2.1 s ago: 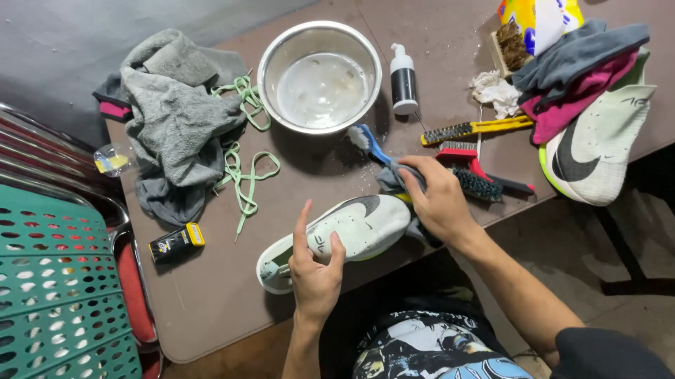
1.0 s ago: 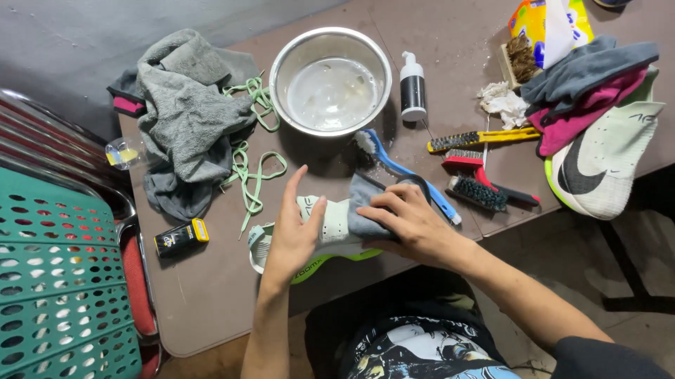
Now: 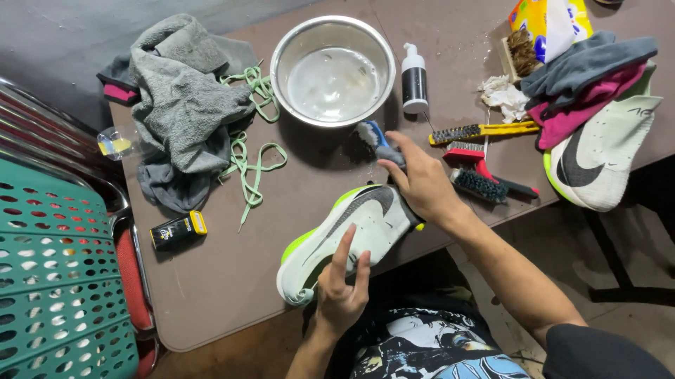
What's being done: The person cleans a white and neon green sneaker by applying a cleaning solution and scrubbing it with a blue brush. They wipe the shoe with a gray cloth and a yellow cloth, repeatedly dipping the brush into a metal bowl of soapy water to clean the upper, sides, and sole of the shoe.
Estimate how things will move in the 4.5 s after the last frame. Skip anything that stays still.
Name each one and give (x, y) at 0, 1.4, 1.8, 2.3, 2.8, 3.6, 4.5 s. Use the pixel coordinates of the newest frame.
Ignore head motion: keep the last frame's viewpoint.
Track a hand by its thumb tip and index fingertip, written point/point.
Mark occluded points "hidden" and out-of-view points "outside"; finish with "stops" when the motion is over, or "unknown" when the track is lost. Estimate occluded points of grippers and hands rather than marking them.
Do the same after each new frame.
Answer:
white and neon green sneaker: (348, 236) (372, 226) (369, 232) (388, 230) (387, 239) (378, 208) (455, 175)
gray and yellow cloth: (397, 174) (432, 197) (436, 217) (451, 204) (447, 226) (427, 172) (554, 122)
left hand: (368, 259)/(350, 233) (364, 241)/(347, 202) (371, 258)/(358, 219) (355, 231)/(336, 193) (377, 245)/(367, 201) (369, 218)/(347, 181) (406, 177)/(394, 144)
right hand: (381, 163)/(388, 134) (434, 216)/(429, 178) (420, 168)/(418, 188) (450, 235)/(444, 206) (442, 185)/(430, 186) (426, 153)/(415, 150) (524, 169)/(497, 108)

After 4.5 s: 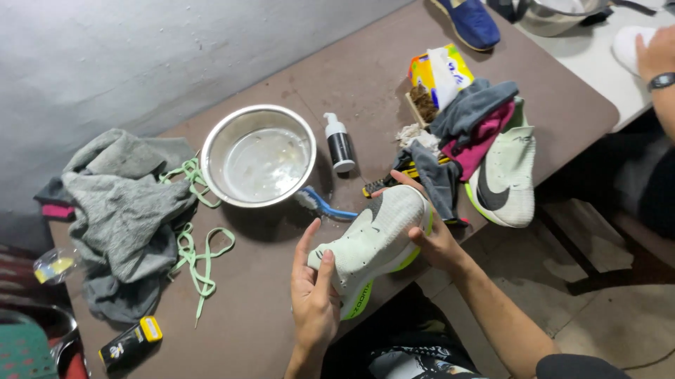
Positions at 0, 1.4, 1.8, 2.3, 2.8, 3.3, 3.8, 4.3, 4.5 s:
white and neon green sneaker: (369, 242) (367, 230) (366, 229) (368, 237) (366, 244) (303, 272) (295, 277) (286, 283) (294, 283)
gray and yellow cloth: (438, 181) (438, 181) (434, 181) (395, 184) (440, 177) (448, 174) stops
white foam pump bottle with black label: (339, 144) (339, 144) (339, 144) (339, 144) (339, 144) (339, 144) (339, 144) (343, 137) (368, 140)
left hand: (327, 252)/(316, 220) (349, 275)/(355, 269) (350, 274)/(354, 266) (364, 291)/(353, 297) (354, 298)/(336, 312) (297, 301)/(282, 311) (266, 308)/(259, 284) (301, 296)/(240, 271) (278, 283)/(238, 239)
right hand: (413, 234)/(393, 174) (426, 195)/(434, 170) (454, 160)/(455, 158) (404, 203)/(395, 174) (435, 142)/(437, 140) (387, 197)/(385, 189) (336, 154)/(346, 130) (333, 137)/(338, 131) (361, 140)/(360, 130)

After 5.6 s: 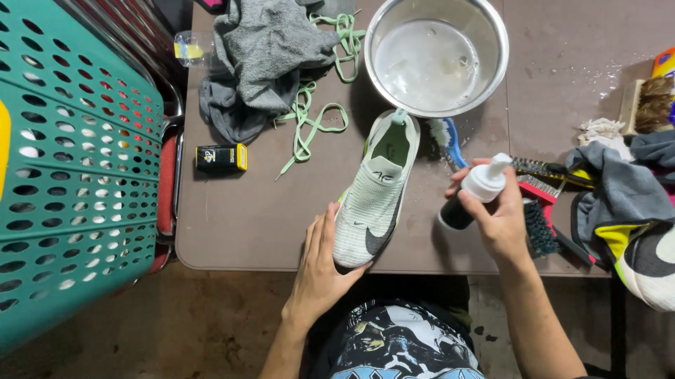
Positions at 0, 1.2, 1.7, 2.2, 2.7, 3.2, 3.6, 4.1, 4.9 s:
white and neon green sneaker: (378, 192) (408, 199) (409, 211) (383, 213) (388, 203) (388, 206) (404, 215) (397, 201) (396, 194)
white foam pump bottle with black label: (475, 194) (467, 206) (466, 185) (491, 157) (418, 222) (480, 186) (519, 121) stops
blue long-handled brush: (457, 156) (457, 156) (457, 156) (457, 156) (457, 156) (457, 156) (457, 156) (483, 172) (446, 256)
left hand: (371, 263)/(330, 206) (395, 278)/(381, 246) (400, 300)/(379, 223) (375, 198)/(364, 150) (365, 198)/(347, 159) (368, 208)/(349, 166) (388, 211)/(378, 167) (361, 220)/(351, 175) (355, 213)/(344, 170)
right hand: (461, 194)/(472, 169) (473, 203)/(466, 174) (472, 191)/(446, 165) (485, 150)/(500, 95) (399, 240)/(405, 183) (447, 190)/(500, 137) (503, 113)/(581, 70) (460, 161)/(465, 156) (420, 239)/(397, 227)

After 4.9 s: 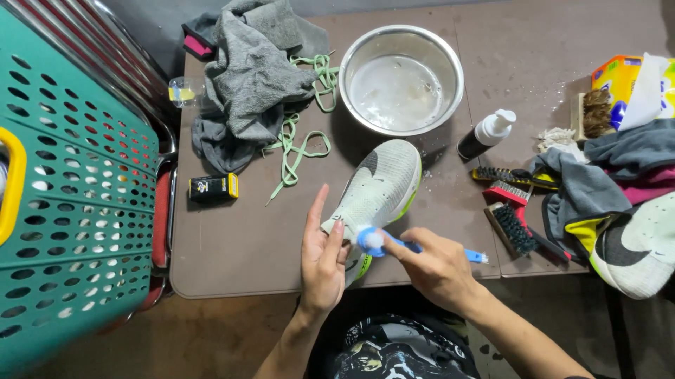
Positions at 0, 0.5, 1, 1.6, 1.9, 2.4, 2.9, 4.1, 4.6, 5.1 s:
white and neon green sneaker: (376, 202) (377, 202) (374, 200) (378, 202) (371, 200) (397, 203) (441, 193) (442, 211) (412, 212) (382, 206)
gray and yellow cloth: (578, 195) (578, 195) (578, 195) (578, 195) (578, 195) (578, 195) (662, 198) (465, 267) (582, 183) (582, 183)
blue long-handled brush: (420, 248) (426, 244) (427, 250) (420, 252) (434, 243) (475, 231) stops
left hand: (339, 223)/(327, 186) (339, 223)/(320, 187) (339, 223)/(318, 189) (343, 218)/(323, 180) (335, 218)/(315, 180) (360, 227)/(336, 185) (401, 221)/(380, 175) (395, 236)/(377, 183) (355, 212)/(353, 171) (314, 219)/(318, 182)
right hand: (404, 245)/(381, 235) (407, 243)/(384, 235) (407, 248)/(389, 233) (398, 251)/(389, 227) (420, 243)/(415, 226) (570, 177)/(605, 157) outside (465, 265)/(466, 258) (528, 205)/(543, 183) (399, 259)/(396, 204)

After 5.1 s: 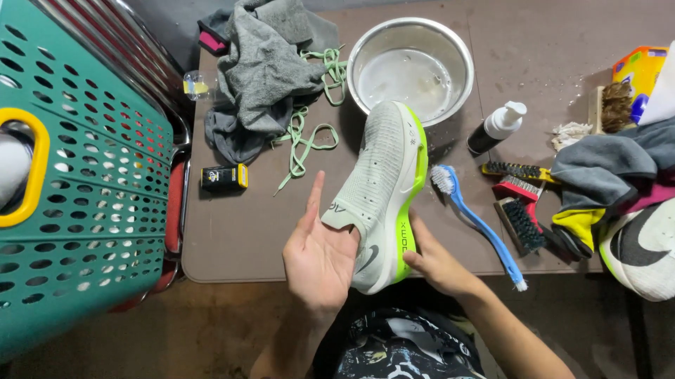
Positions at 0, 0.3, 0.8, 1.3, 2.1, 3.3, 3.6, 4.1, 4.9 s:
white and neon green sneaker: (385, 197) (375, 206) (371, 210) (367, 209) (349, 200) (360, 199) stops
blue long-handled brush: (480, 222) (480, 222) (480, 222) (472, 205) (482, 72) (506, 88) (443, 182) (424, 215) (424, 208)
left hand: (316, 205)/(322, 171) (331, 235)/(331, 198) (361, 268)/(349, 205) (359, 268)/(345, 208) (354, 262)/(336, 198) (357, 259)/(347, 199) (363, 256)/(355, 198) (377, 260)/(368, 198) (372, 265)/(374, 199)
right hand: (401, 249)/(402, 196) (408, 217)/(374, 233) (403, 222)/(389, 205) (449, 193)/(458, 188) (431, 69)/(419, 52) (479, 87)/(470, 72) (415, 223)/(392, 204) (388, 278)/(369, 266) (391, 260)/(373, 251)

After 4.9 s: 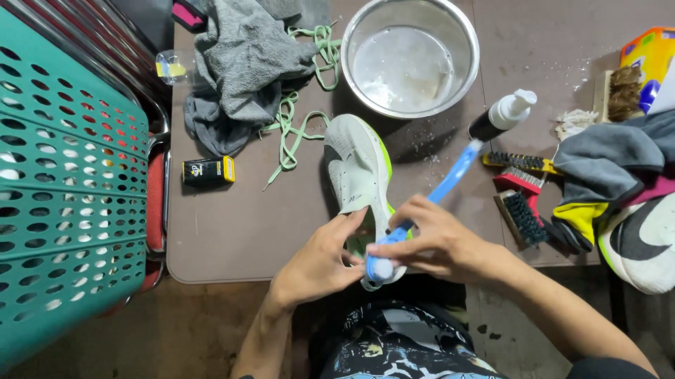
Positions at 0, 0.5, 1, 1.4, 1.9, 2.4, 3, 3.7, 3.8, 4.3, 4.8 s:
blue long-handled brush: (428, 205) (435, 207) (445, 187) (429, 203) (425, 207) (424, 213) (443, 183) (415, 205) (441, 166) (442, 175) (454, 193)
left hand: (372, 266)/(374, 196) (354, 275)/(344, 209) (351, 278)/(339, 214) (347, 279)/(339, 218) (348, 281)/(339, 224) (350, 275)/(341, 220) (362, 272)/(347, 216) (364, 261)/(354, 206) (363, 269)/(350, 215) (354, 271)/(345, 217) (354, 271)/(342, 218)
right hand: (393, 261)/(374, 252) (409, 267)/(388, 259) (410, 245)/(392, 240) (399, 258)/(389, 257) (395, 266)/(391, 256) (389, 281)/(384, 273) (395, 227)/(389, 220) (371, 259)/(359, 243) (392, 198)/(391, 172) (394, 215)/(397, 193) (406, 235)/(409, 221)

